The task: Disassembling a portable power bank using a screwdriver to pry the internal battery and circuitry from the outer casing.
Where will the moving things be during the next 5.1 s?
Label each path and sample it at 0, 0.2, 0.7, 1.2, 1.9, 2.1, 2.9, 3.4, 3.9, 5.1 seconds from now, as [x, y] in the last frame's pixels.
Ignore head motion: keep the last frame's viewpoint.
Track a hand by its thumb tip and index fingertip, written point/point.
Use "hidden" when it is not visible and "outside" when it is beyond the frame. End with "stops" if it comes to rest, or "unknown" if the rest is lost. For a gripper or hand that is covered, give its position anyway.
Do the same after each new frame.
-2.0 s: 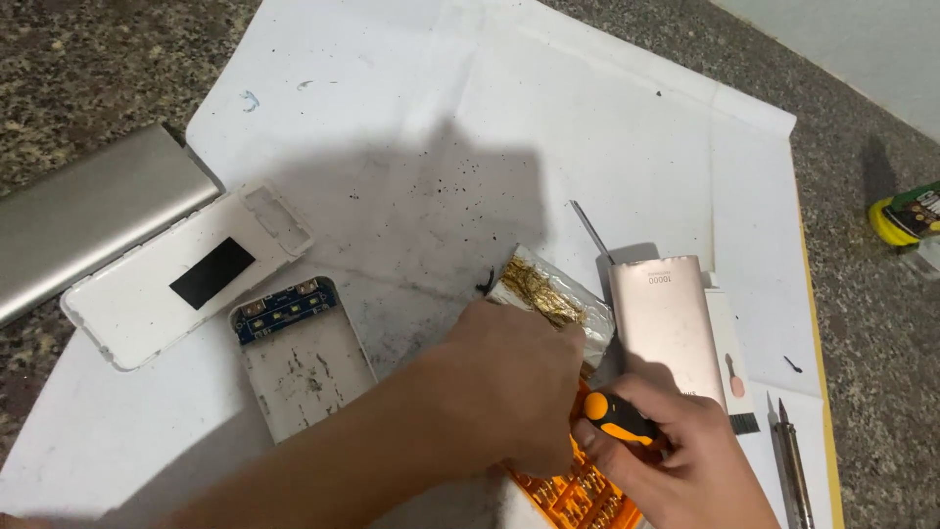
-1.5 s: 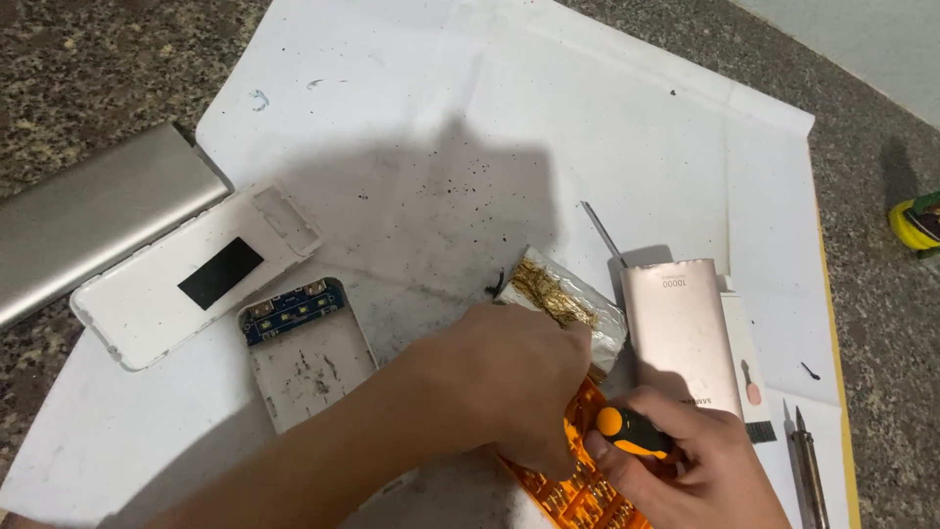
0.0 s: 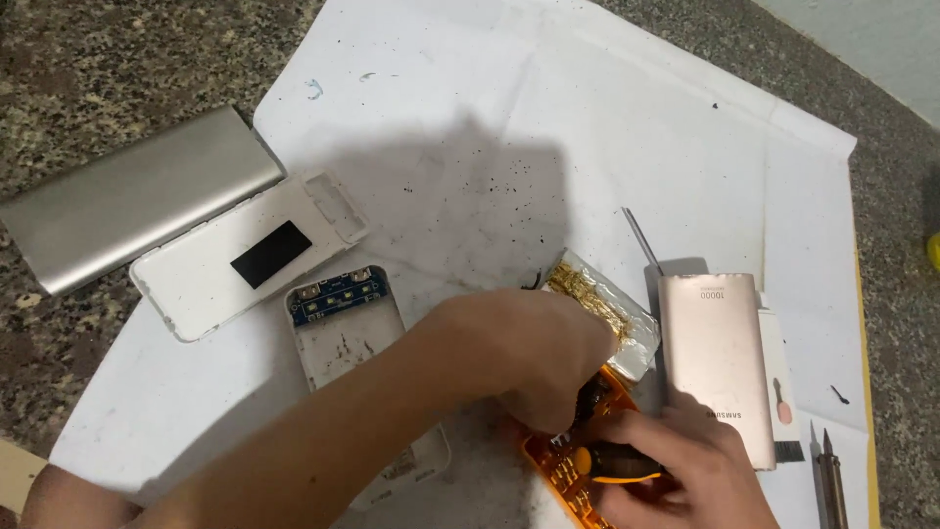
black and orange screwdriver: [620, 464] [642, 460] [634, 458] [618, 469] [666, 456] [650, 468] [640, 447] [689, 440] [686, 468] [718, 526]
orange screwdriver bit case: [585, 456] [590, 457] [590, 456] [592, 458] [594, 457] [598, 463] [602, 468] [614, 467] [616, 475] [624, 467]
left hand: [541, 407]/[552, 396] [545, 409]/[544, 402] [557, 405]/[580, 384] [554, 406]/[582, 381] [545, 407]/[566, 404] [566, 458]/[588, 385] [582, 450]/[583, 390] [554, 422]/[573, 402] [589, 428]/[583, 411] [544, 451]/[546, 436]
right hand: [615, 479]/[586, 445] [617, 483]/[604, 462] [618, 453]/[606, 433] [629, 448]/[589, 443] [631, 462]/[611, 435] [635, 458]/[607, 424] [652, 467]/[610, 422] [633, 443]/[635, 443] [662, 482]/[693, 493] outside/[652, 516]

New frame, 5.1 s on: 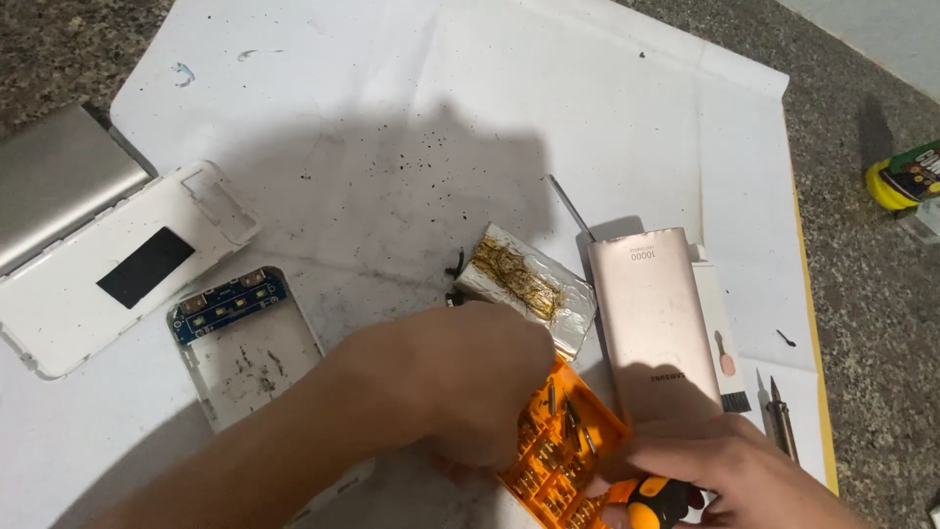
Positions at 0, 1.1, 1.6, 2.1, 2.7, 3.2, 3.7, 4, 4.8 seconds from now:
black and orange screwdriver: [656, 501] [638, 501] [656, 504] [653, 443] [603, 443] [603, 446] [600, 440] [596, 440] [611, 432]
orange screwdriver bit case: [560, 451] [557, 454] [558, 456] [527, 454] [534, 459] [526, 454] [524, 454] [526, 456] [534, 460]
left hand: [473, 447]/[480, 429] [453, 462]/[481, 440] [493, 474]/[498, 414] [485, 416]/[461, 408] [467, 442]/[483, 413] [492, 444]/[497, 396] [492, 415]/[477, 408] [497, 434]/[489, 414] [517, 433]/[497, 404]
right hand: outside/[597, 496] [588, 517]/[603, 514] outside [566, 434]/[568, 422] [550, 421]/[547, 423] [638, 452]/[547, 400] [591, 418]/[546, 404] [542, 433]/[548, 411] [574, 411]/[564, 420]

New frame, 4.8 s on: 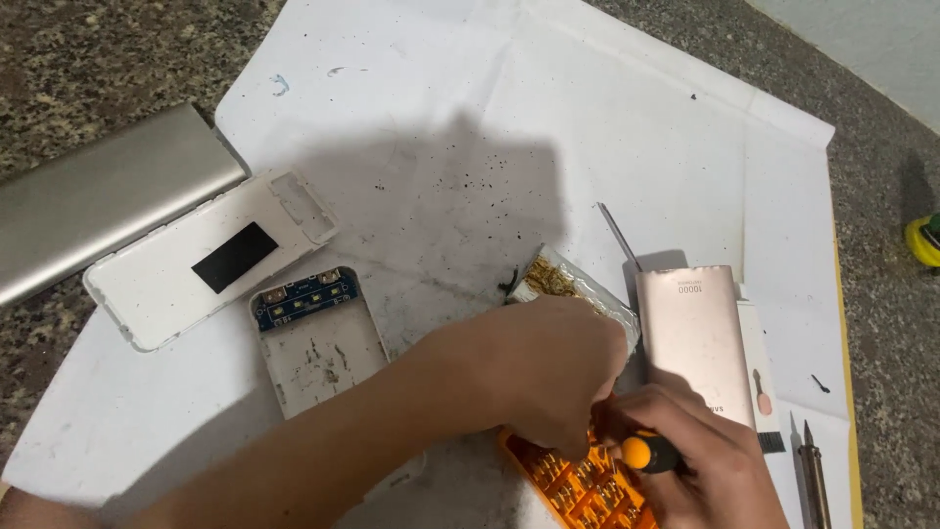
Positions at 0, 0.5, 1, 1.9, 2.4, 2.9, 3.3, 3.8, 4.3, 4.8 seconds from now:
black and orange screwdriver: [649, 453] [664, 439] [662, 437] [671, 434] [659, 440] [646, 435] [654, 439] [645, 435] [652, 434] [627, 470]
orange screwdriver bit case: [579, 470] [585, 474] [594, 482] [588, 470] [588, 467] [584, 467] [586, 475] [587, 478] [585, 471] [568, 456]
left hand: [562, 443]/[546, 413] [595, 471]/[573, 432] [588, 464]/[600, 423] [562, 415]/[559, 407] [537, 424]/[531, 426] [569, 413]/[562, 396] [598, 438]/[573, 411] [602, 430]/[581, 401] [568, 415]/[540, 415] [525, 430]/[534, 396]
right hand: [614, 429]/[603, 437] [614, 436]/[617, 425] [611, 433]/[624, 428] [616, 427]/[611, 421] [608, 434]/[617, 431] [591, 429]/[590, 419] [596, 439]/[590, 433] [601, 442]/[596, 435] [594, 434]/[592, 427] [599, 482]/[576, 435]

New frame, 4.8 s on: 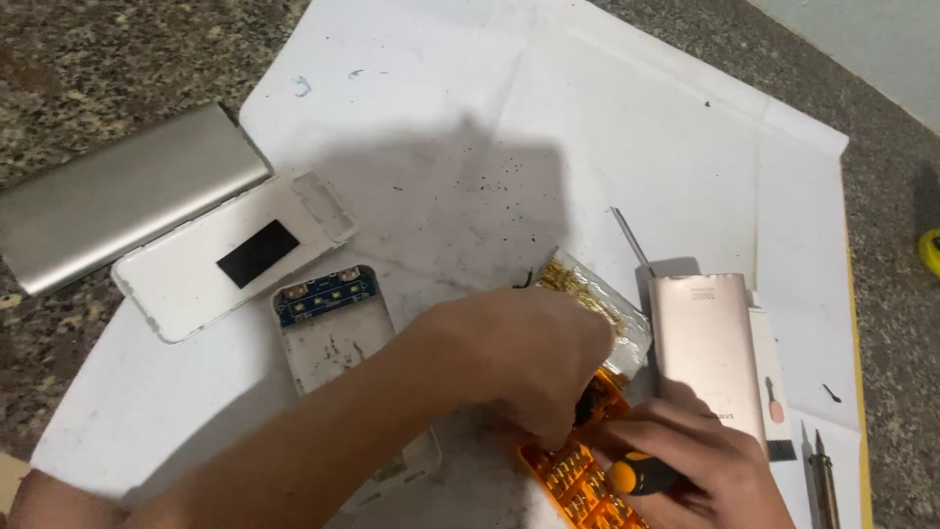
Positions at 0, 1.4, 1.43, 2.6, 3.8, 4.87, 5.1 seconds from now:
black and orange screwdriver: [642, 476] [627, 477] [628, 477] [620, 482] [615, 473] [611, 494] [644, 481]
left hand: [542, 434]/[550, 400] [530, 412]/[553, 400] [532, 411]/[555, 399] [537, 418]/[571, 397] [536, 414]/[566, 392] [533, 419]/[564, 387] [537, 422]/[558, 388]
right hand: [615, 486]/[590, 439] [623, 445]/[592, 443] [626, 445]/[594, 443] [622, 443]/[586, 440] [629, 467]/[586, 439] [608, 465]/[567, 437] [630, 482]/[591, 422]

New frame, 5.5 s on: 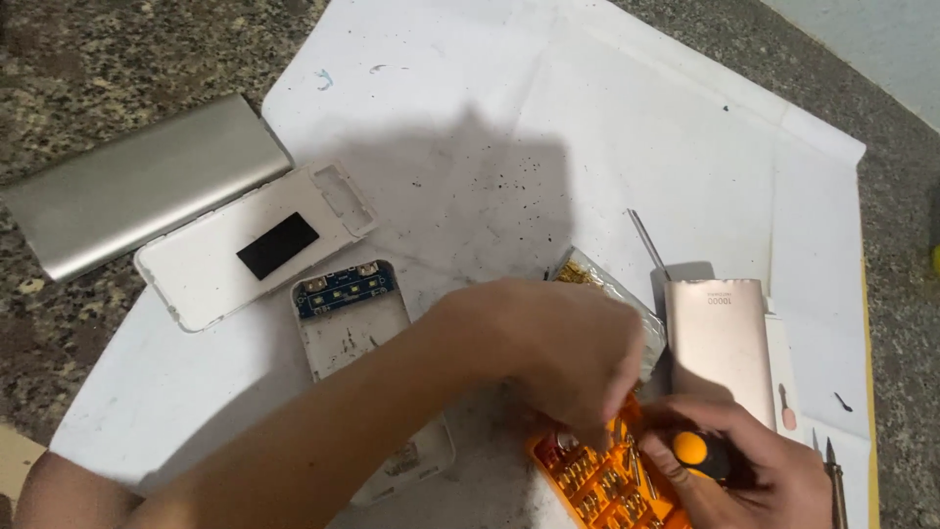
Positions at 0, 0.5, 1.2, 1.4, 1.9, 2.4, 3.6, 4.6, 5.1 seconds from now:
black and orange screwdriver: [701, 451] [733, 436] [644, 497] [667, 478] [644, 491] [628, 506] [643, 484] [652, 507] [645, 513]
orange screwdriver bit case: [607, 469] [604, 469] [593, 456] stops
left hand: [600, 450]/[572, 430] [622, 421]/[600, 414] [579, 428]/[584, 376] [575, 416]/[586, 372] [574, 413]/[590, 370] [575, 424]/[592, 361] [567, 397]/[589, 364] [570, 403]/[577, 376] [576, 412]/[578, 371]
right hand: [640, 446]/[652, 418] [665, 426]/[692, 394] [621, 513]/[614, 458] [612, 470]/[626, 455] [625, 456]/[585, 442] [637, 450]/[593, 448] [625, 489]/[613, 446] [612, 521]/[607, 478] [614, 482]/[598, 462]

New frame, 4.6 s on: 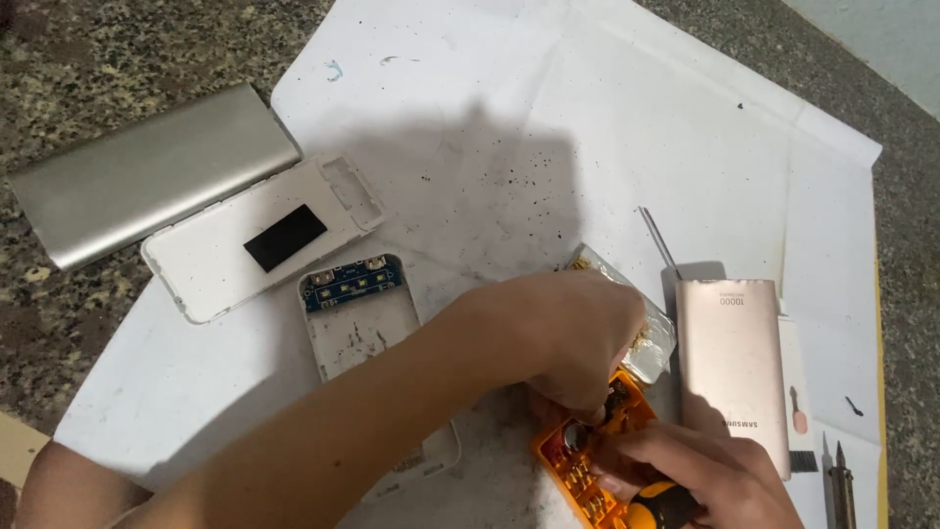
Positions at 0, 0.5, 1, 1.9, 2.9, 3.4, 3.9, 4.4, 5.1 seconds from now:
black and orange screwdriver: [662, 507] [654, 513] [678, 508] [648, 514] [658, 511] [663, 510] [649, 517] [640, 509] [646, 493]
left hand: [581, 400]/[589, 373] [587, 410]/[589, 368] [587, 420]/[595, 372] [592, 422]/[595, 367] [586, 422]/[587, 371] [586, 421]/[600, 360] [587, 421]/[600, 365] [577, 395]/[599, 360] [589, 425]/[607, 355]
right hand: [622, 520]/[616, 476] [622, 481]/[607, 460] [627, 487]/[624, 466] [612, 469]/[580, 441] [572, 510]/[571, 480] [607, 482]/[598, 461] [603, 490]/[572, 451] [619, 512]/[580, 443] [618, 476]/[585, 447]

